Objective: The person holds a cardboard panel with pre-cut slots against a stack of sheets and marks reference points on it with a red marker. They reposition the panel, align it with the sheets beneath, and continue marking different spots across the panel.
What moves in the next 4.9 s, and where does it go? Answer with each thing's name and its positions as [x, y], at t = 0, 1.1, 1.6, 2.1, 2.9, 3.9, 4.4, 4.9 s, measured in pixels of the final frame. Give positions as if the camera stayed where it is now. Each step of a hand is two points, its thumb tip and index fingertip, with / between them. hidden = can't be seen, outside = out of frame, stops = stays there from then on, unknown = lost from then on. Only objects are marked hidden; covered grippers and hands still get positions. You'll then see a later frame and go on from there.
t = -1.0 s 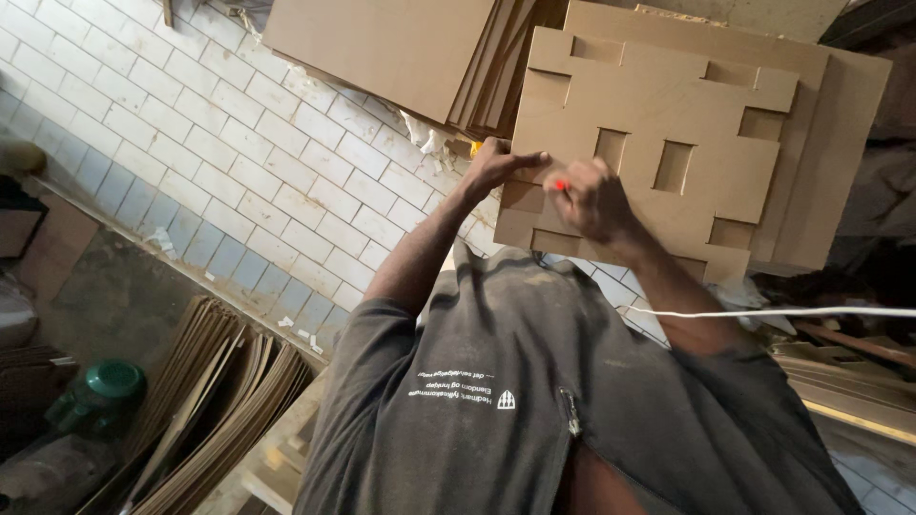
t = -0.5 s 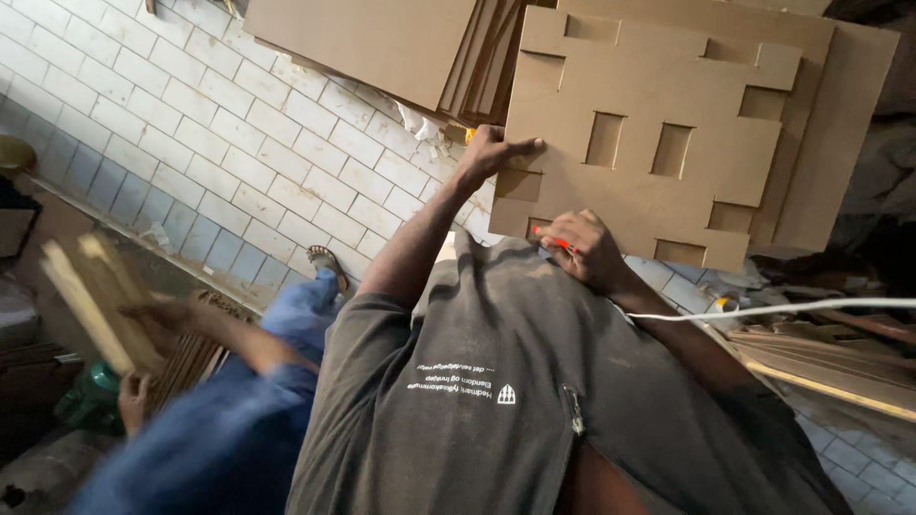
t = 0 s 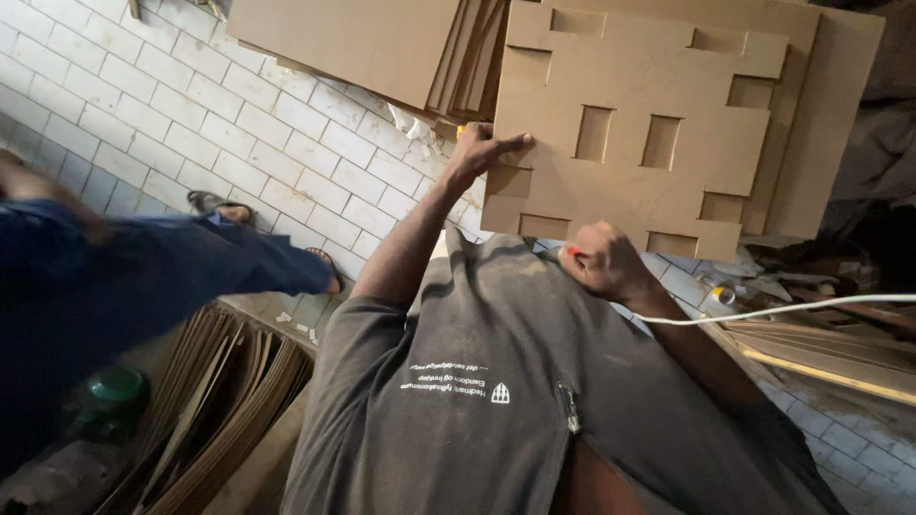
red marker: [575, 252] [617, 116] [629, 149] [689, 123] [672, 164] [750, 29] [784, 30] [764, 104]
left hand: [528, 141]/[517, 146] [530, 136]/[523, 139] [529, 140]/[508, 132] [531, 147]/[571, 93] [565, 167]/[605, 104] [564, 162]/[609, 127] [556, 166]/[601, 131] [552, 170]/[600, 134]
right hand: [563, 250]/[580, 253] [604, 112]/[602, 115] [615, 147]/[616, 159] [689, 116]/[677, 120] [662, 155]/[656, 164] outside/[730, 18] [767, 15]/[761, 21] [748, 88]/[739, 89]

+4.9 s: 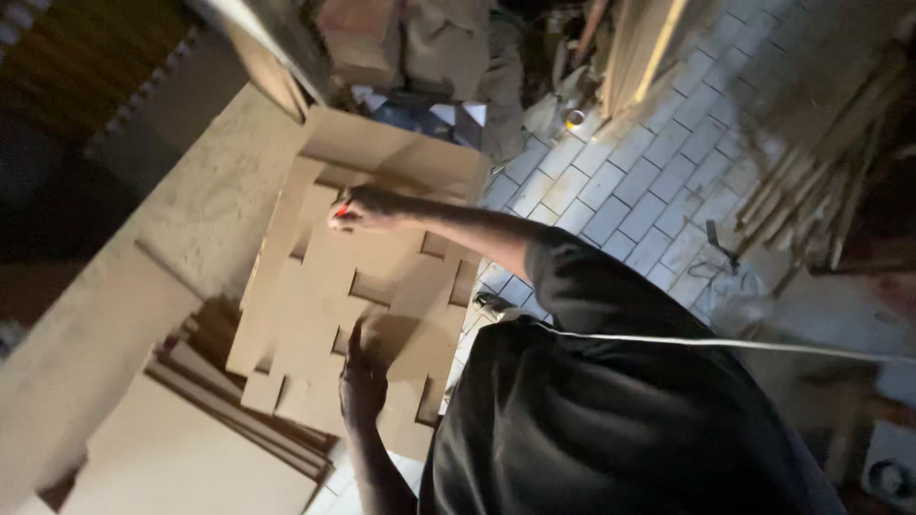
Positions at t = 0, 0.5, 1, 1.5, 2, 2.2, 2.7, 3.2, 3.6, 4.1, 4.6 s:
red marker: [342, 210] [337, 202] [325, 210] [374, 169] [575, 75] [490, 165] [439, 200] [448, 223] [465, 291] [464, 297] [410, 294]
left hand: [385, 360]/[357, 320] [383, 358]/[360, 315] [380, 357]/[352, 319] [376, 354]/[353, 318] [387, 358]/[371, 321] [382, 364]/[365, 326] [379, 360]/[354, 321] [381, 361]/[353, 321] [386, 358]/[354, 321] [386, 360]/[352, 323] [372, 340]/[327, 319]
right hand: [324, 229]/[327, 229] [318, 222]/[322, 223] [310, 220]/[315, 223] [355, 181]/[364, 176] [572, 71]/[589, 32] [480, 163]/[479, 165] [428, 213]/[436, 213] [445, 228]/[452, 227] [463, 300]/[459, 295] [461, 307]/[460, 301] [405, 311]/[395, 291]

